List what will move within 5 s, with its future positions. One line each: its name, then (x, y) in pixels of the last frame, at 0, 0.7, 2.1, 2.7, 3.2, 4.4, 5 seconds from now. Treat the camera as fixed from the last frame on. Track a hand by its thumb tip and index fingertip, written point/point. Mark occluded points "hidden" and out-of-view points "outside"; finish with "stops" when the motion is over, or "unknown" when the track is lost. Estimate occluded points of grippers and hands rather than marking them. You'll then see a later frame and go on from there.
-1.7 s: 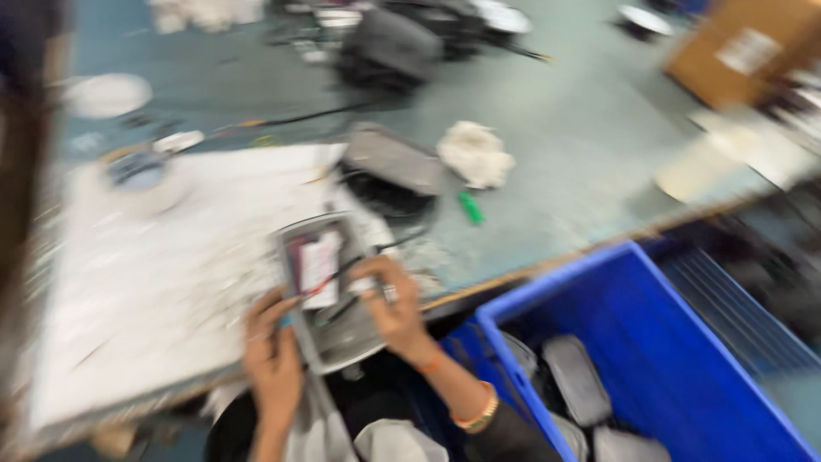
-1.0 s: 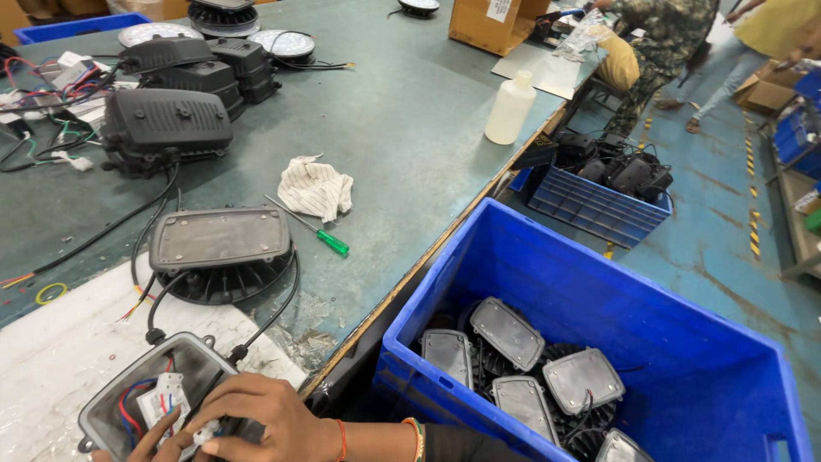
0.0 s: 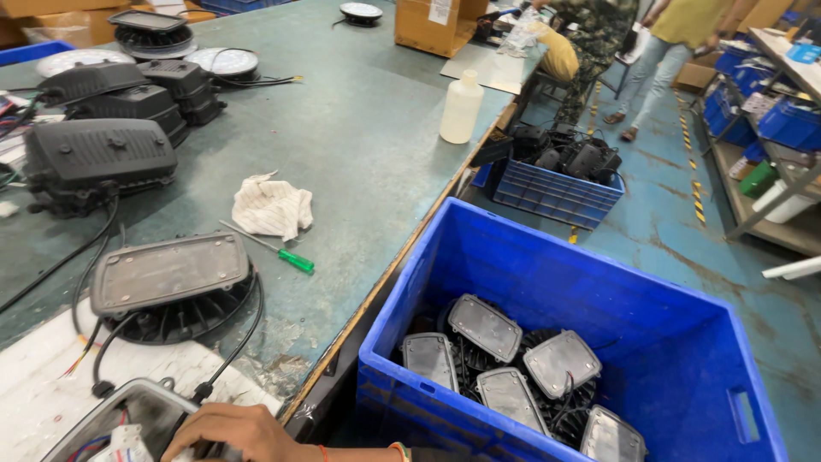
open grey lamp housing with wiring: (128, 434) outside outside outside outside outside outside
small white terminal connector block: outside (188, 457) outside outside outside outside outside
left hand: (203, 461)/(196, 449) outside/(181, 461) outside outside outside outside outside
right hand: outside/(186, 459) outside/(167, 456) outside outside (133, 459)/(125, 454) outside outside

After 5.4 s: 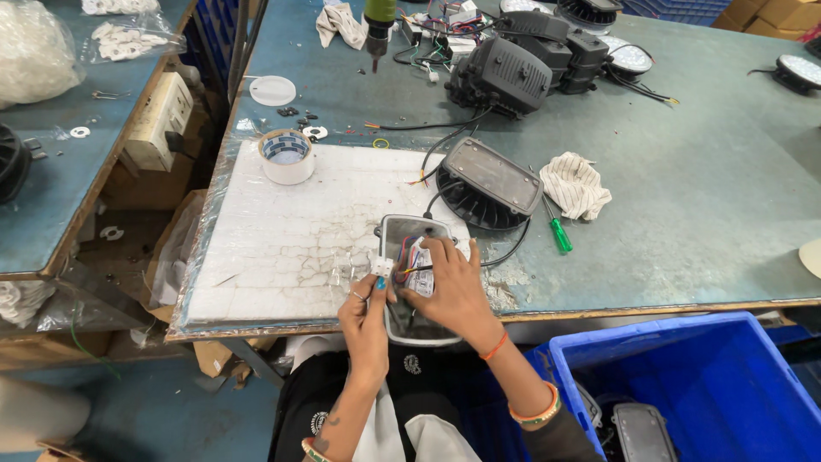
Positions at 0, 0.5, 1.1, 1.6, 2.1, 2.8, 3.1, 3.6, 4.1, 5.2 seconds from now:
small white terminal connector block: (382, 267) (418, 275) (429, 287) (431, 287) (430, 287) (433, 289) (427, 284) (421, 283) (423, 278) (427, 293)
left hand: (383, 282)/(393, 277) (404, 292)/(405, 291) (410, 300)/(414, 299) (414, 295)/(421, 292) (411, 293)/(415, 294) (422, 302)/(420, 300) (417, 308)/(416, 305) (412, 297)/(413, 298) (413, 292)/(410, 299) (405, 299)/(405, 295)
right hand: (404, 293)/(424, 243) (419, 299)/(429, 246) (430, 296)/(431, 276) (437, 294)/(438, 279) (438, 289)/(437, 274) (436, 289)/(435, 272) (428, 281)/(426, 271) (419, 283)/(426, 275) (419, 280)/(430, 274) (428, 302)/(427, 280)

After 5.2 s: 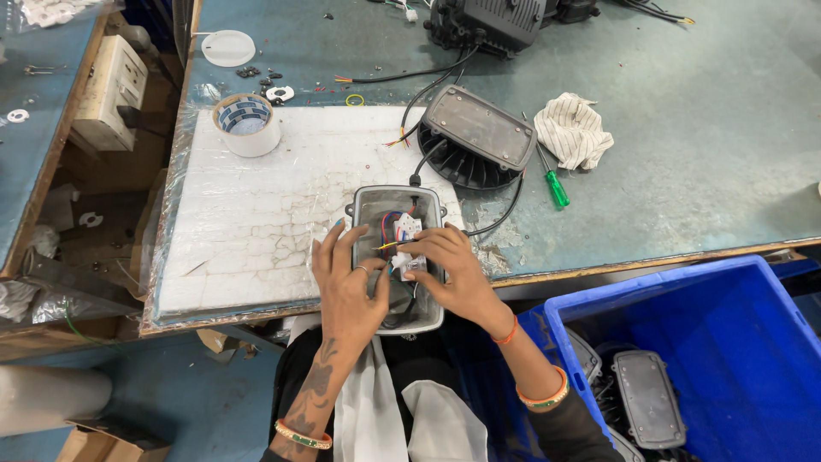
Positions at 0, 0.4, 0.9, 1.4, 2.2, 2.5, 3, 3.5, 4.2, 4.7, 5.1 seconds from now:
small white terminal connector block: (407, 267) (404, 268) (402, 263) (406, 265) (399, 264) (399, 261) (397, 264) (399, 266) (393, 259) (389, 254) (384, 258)
left hand: (385, 274)/(384, 270) (377, 277)/(385, 271) (397, 280)/(392, 267) (395, 283)/(400, 264) (395, 274)/(397, 253) (395, 274)/(395, 254) (396, 281)/(397, 250) (394, 281)/(399, 251) (388, 288)/(377, 271) (386, 276)/(383, 249) (383, 272)/(370, 248)
right hand: (408, 276)/(405, 252) (409, 273)/(410, 267) (409, 268)/(406, 268) (420, 263)/(406, 257) (411, 253)/(414, 248) (413, 249)/(419, 247) (414, 253)/(417, 253) (415, 256)/(418, 247) (418, 284)/(418, 253) (408, 277)/(403, 247) (408, 279)/(387, 264)

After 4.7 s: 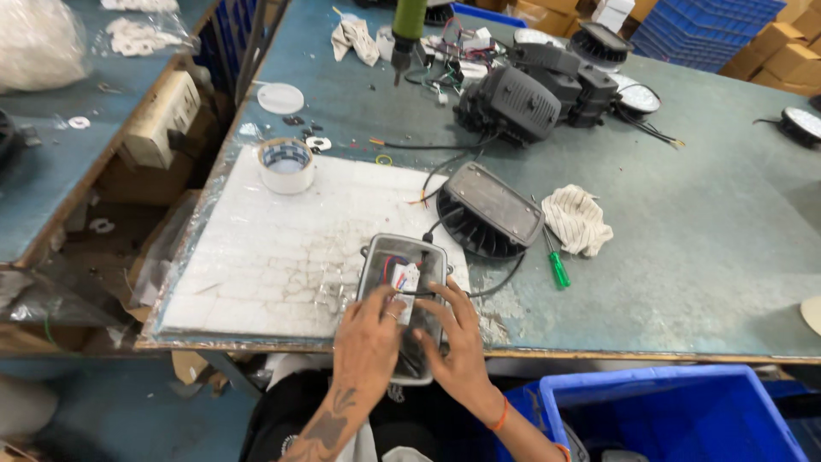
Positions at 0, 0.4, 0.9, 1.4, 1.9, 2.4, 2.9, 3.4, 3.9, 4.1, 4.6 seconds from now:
green electric screwdriver: (410, 15) (410, 15) (410, 15) outside (487, 53) (531, 214) (517, 204) (480, 199) (485, 195) (497, 191) (506, 194)
left hand: (397, 331)/(399, 304) (396, 327)/(388, 300) (395, 323)/(387, 307) (404, 322)/(398, 303) (407, 316)/(399, 299) (405, 319)/(397, 300) (404, 317)/(394, 298) (403, 319)/(394, 299) (399, 319)/(392, 301) (396, 322)/(390, 302) (404, 333)/(404, 312)
right hand: (419, 335)/(419, 304) (419, 337)/(401, 319) (445, 174)/(461, 144) outside (570, 45)/(492, 61) (562, 225)/(503, 204) (551, 220)/(482, 205) (509, 217)/(450, 199) (510, 216)/(458, 194) (526, 212)/(470, 191) (535, 218)/(471, 196)

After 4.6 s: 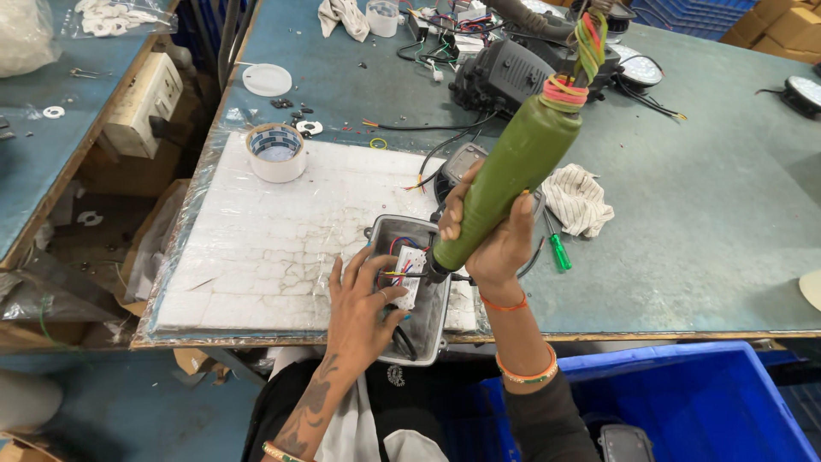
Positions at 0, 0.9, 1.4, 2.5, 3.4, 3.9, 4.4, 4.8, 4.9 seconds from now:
small white terminal connector block: (402, 302) (407, 295) (413, 287) (424, 275) (413, 272) (407, 264) (404, 264) (407, 276) (405, 281)
green electric screwdriver: (507, 177) (510, 176) (537, 102) hidden (481, 20) outside (458, 27) (520, 75) (520, 106)
left hand: (405, 318)/(404, 297) (412, 302)/(400, 285) (417, 300)/(406, 273) (408, 286)/(407, 284) (413, 287)/(406, 264) (409, 281)/(401, 262) (408, 281)/(397, 265) (408, 285)/(399, 268) (405, 289)/(397, 272)
right hand: (537, 201)/(470, 179) (533, 202)/(466, 184) (524, 147)/(491, 121) (431, 269)/(423, 266) (437, 222)/(438, 221) outside outside (578, 39)/(489, 59) (566, 95)/(484, 102)

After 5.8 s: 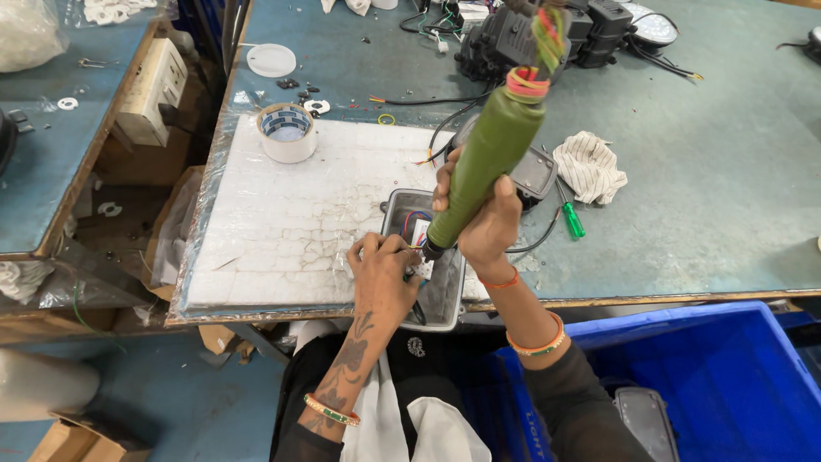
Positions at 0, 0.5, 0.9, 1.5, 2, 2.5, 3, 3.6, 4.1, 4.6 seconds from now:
green electric screwdriver: (488, 164) (481, 173) (482, 174) (487, 180) (483, 200) (512, 191) (505, 194) (495, 192) (483, 203) (480, 206)
right hand: (509, 181)/(460, 155) (503, 193)/(455, 166) (504, 198)/(456, 168) (504, 204)/(456, 172) (492, 236)/(455, 192) (533, 222)/(481, 180) (528, 224)/(478, 185) (517, 217)/(465, 188) (498, 234)/(446, 202) (497, 227)/(439, 207)

